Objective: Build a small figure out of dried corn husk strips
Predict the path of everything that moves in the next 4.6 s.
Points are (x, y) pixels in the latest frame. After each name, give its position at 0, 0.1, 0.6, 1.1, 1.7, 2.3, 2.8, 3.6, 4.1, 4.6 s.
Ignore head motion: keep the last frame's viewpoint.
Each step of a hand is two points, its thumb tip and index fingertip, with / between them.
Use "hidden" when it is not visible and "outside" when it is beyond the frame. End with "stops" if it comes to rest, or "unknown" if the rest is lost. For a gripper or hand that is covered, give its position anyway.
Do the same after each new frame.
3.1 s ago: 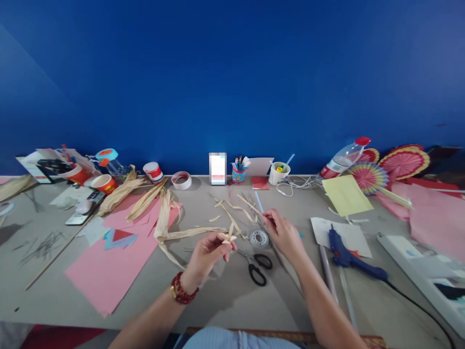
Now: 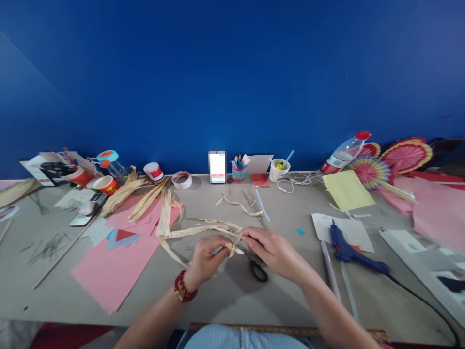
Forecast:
small corn husk flower: (235, 246) (232, 244) (230, 232) (226, 228) (229, 209) (231, 212) (232, 212) (231, 215) stops
thin wooden stick: (240, 234) (240, 233) (239, 227) (240, 217) (244, 202) (240, 205) (241, 207) (237, 212) (237, 211) (237, 206)
left hand: (233, 247)/(237, 254) (232, 244)/(235, 251) (229, 235)/(232, 242) (224, 229)/(227, 234) (228, 210)/(231, 212) (229, 212)/(231, 216) stops
right hand: (246, 237)/(239, 244) (244, 235)/(239, 242) (243, 230)/(239, 235) (243, 219)/(239, 220) (245, 202)/(243, 205) (240, 204)/(242, 215) (238, 206)/(245, 219) stops

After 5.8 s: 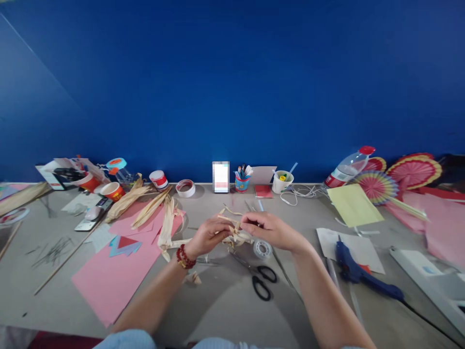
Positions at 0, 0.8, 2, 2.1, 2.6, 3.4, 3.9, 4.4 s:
small corn husk flower: (236, 234) (235, 236) (236, 238) (236, 238) (237, 241) (223, 214) (223, 216) (231, 225)
thin wooden stick: (240, 225) (235, 231) (234, 232) (234, 232) (249, 214) (240, 218) (240, 220) (240, 214)
left hand: (231, 232)/(234, 238) (232, 234)/(233, 239) (231, 236)/(233, 240) (231, 236)/(234, 240) (232, 238)/(236, 242) (223, 220)/(226, 221) (222, 220)/(223, 220) (223, 224)/(229, 223)
right hand: (242, 224)/(244, 233) (239, 227)/(255, 240) (235, 228)/(257, 244) (236, 228)/(257, 244) (248, 209)/(260, 233) (227, 226)/(229, 224) (225, 222)/(228, 223) (246, 214)/(244, 224)

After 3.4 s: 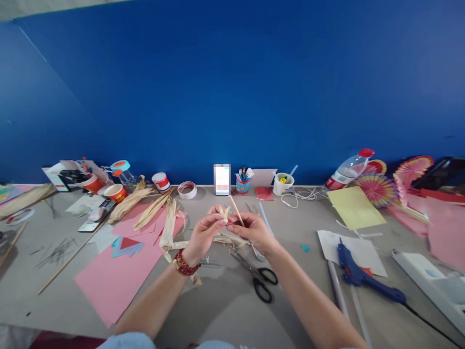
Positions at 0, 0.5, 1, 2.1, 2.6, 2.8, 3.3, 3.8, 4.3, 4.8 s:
small corn husk flower: (225, 215) (224, 217) (232, 226) (236, 239) (235, 241) (235, 241) (235, 240) (233, 235) stops
thin wooden stick: (240, 219) (241, 221) (241, 216) (235, 232) (233, 233) (233, 234) (238, 233) (252, 208) (241, 225) (241, 227)
left hand: (224, 221)/(227, 222) (223, 221)/(224, 222) (224, 225)/(230, 224) (230, 235)/(238, 236) (230, 235)/(237, 237) (229, 236)/(237, 237) (230, 236)/(239, 236) (230, 234)/(234, 238) stops
right hand: (228, 227)/(230, 225) (226, 223)/(230, 224) (246, 215)/(245, 225) (238, 230)/(254, 243) (235, 230)/(254, 244) (235, 231)/(255, 244) (238, 228)/(259, 244) (253, 206)/(249, 219) (243, 225)/(247, 236) (240, 229)/(257, 238)

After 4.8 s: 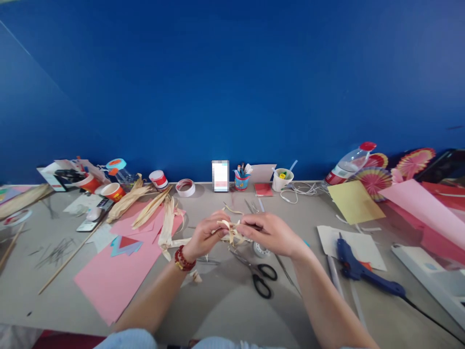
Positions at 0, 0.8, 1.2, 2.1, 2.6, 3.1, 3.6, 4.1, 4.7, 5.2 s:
small corn husk flower: (232, 231) (231, 233) (232, 235) (232, 235) (230, 235) (232, 237) (224, 219) (225, 216) (226, 218) (227, 221)
thin wooden stick: (240, 225) (237, 228) (232, 230) (232, 228) (232, 230) (236, 225) (241, 209) (243, 215) (247, 224) (247, 226)
left hand: (227, 231)/(230, 235) (227, 232)/(231, 235) (227, 232)/(233, 234) (227, 232)/(232, 235) (226, 233)/(232, 234) (227, 233)/(234, 234) (222, 222)/(223, 224) (222, 220)/(223, 219) (220, 220)/(223, 221) (221, 222)/(224, 224)
right hand: (238, 226)/(256, 236) (236, 226)/(254, 240) (235, 225)/(251, 243) (235, 227)/(252, 244) (233, 227)/(253, 247) (236, 218)/(252, 241) (243, 207)/(238, 221) (242, 214)/(240, 222) (233, 225)/(236, 225) (233, 223)/(243, 236)

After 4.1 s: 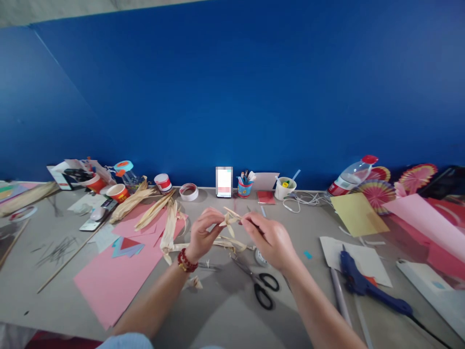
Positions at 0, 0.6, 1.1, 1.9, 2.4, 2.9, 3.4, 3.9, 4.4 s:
thin wooden stick: (247, 221) (250, 230) (250, 232) (255, 224) (255, 223) (248, 221) (247, 223) (248, 228) (248, 229)
right hand: (246, 220)/(243, 229) (237, 231)/(239, 231) (236, 229)/(246, 242) (247, 221)/(255, 236) (246, 223)/(251, 231) (249, 220)/(248, 229) (243, 220)/(242, 227) (236, 226)/(245, 237) (236, 227)/(242, 238)

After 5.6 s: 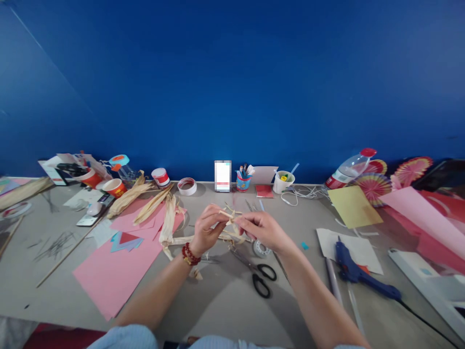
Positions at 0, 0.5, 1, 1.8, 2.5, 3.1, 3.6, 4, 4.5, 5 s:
small corn husk flower: (232, 217) (229, 214) (219, 205) (215, 201) (207, 200) (190, 188) (224, 211) (225, 211) (228, 214) (226, 220)
thin wooden stick: (236, 219) (256, 203) (298, 188) (242, 209) (237, 221) (267, 200) (267, 205) (285, 225) stops
left hand: (228, 221)/(230, 223) (225, 217)/(225, 218) (217, 209)/(218, 210) (216, 208)/(214, 207) (212, 207)/(210, 210) (194, 198)/(191, 197) (226, 218)/(225, 219) (227, 220)/(228, 221) (228, 219)/(227, 221) (230, 231)/(230, 231)
right hand: (236, 218)/(241, 235) (257, 200)/(254, 217) (298, 184)/(290, 193) (236, 214)/(236, 207) (224, 220)/(227, 222) (267, 206)/(265, 207) (263, 207)/(262, 208) (230, 225)/(229, 228) (231, 221)/(231, 225) (233, 236)/(233, 239)

